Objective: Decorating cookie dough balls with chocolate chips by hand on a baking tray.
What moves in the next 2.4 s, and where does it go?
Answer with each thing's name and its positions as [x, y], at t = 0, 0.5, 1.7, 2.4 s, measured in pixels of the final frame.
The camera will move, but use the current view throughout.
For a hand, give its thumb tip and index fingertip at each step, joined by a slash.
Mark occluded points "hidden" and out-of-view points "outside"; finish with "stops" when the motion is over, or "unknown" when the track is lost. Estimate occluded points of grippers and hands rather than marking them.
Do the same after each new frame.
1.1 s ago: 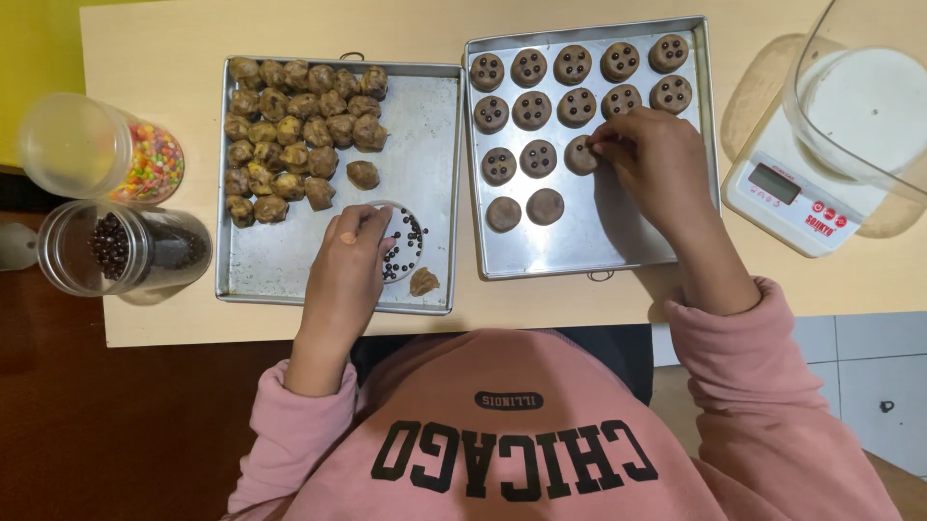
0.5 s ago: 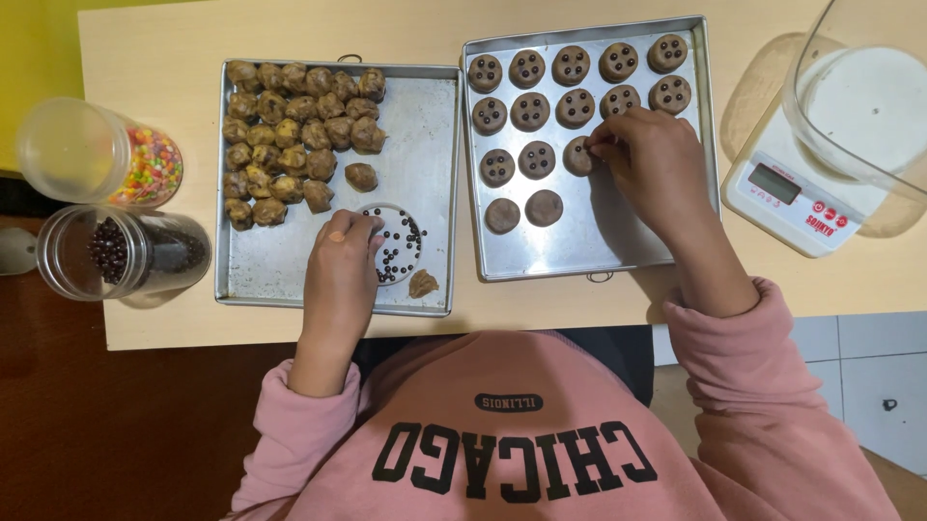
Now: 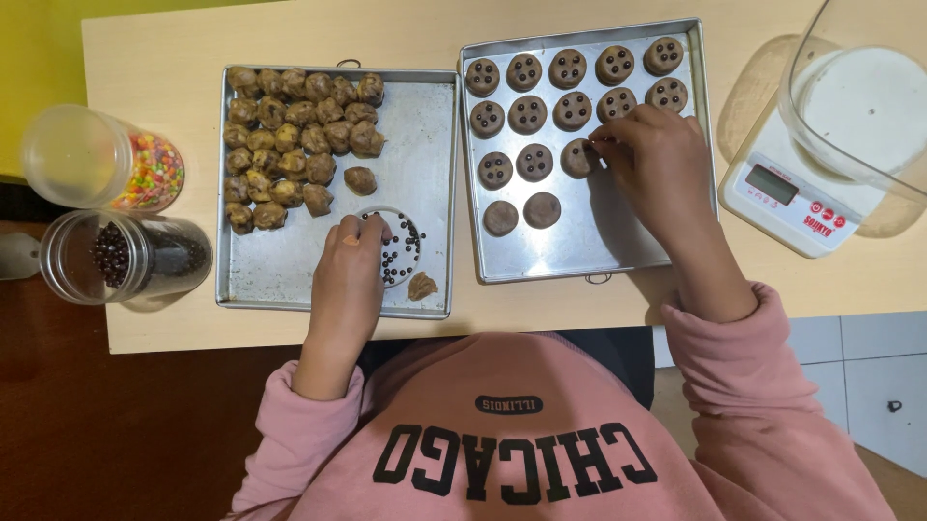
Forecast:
small dark chocolate chip: hidden [482, 255] [582, 156] [575, 161]
left hand: [362, 260]/[382, 240] [460, 258]/[474, 265] [389, 263]/[390, 251] [384, 248]/[385, 242]
right hand: [601, 147]/[599, 144] [489, 252]/[464, 253] [595, 159]/[592, 155] [581, 162]/[584, 161]

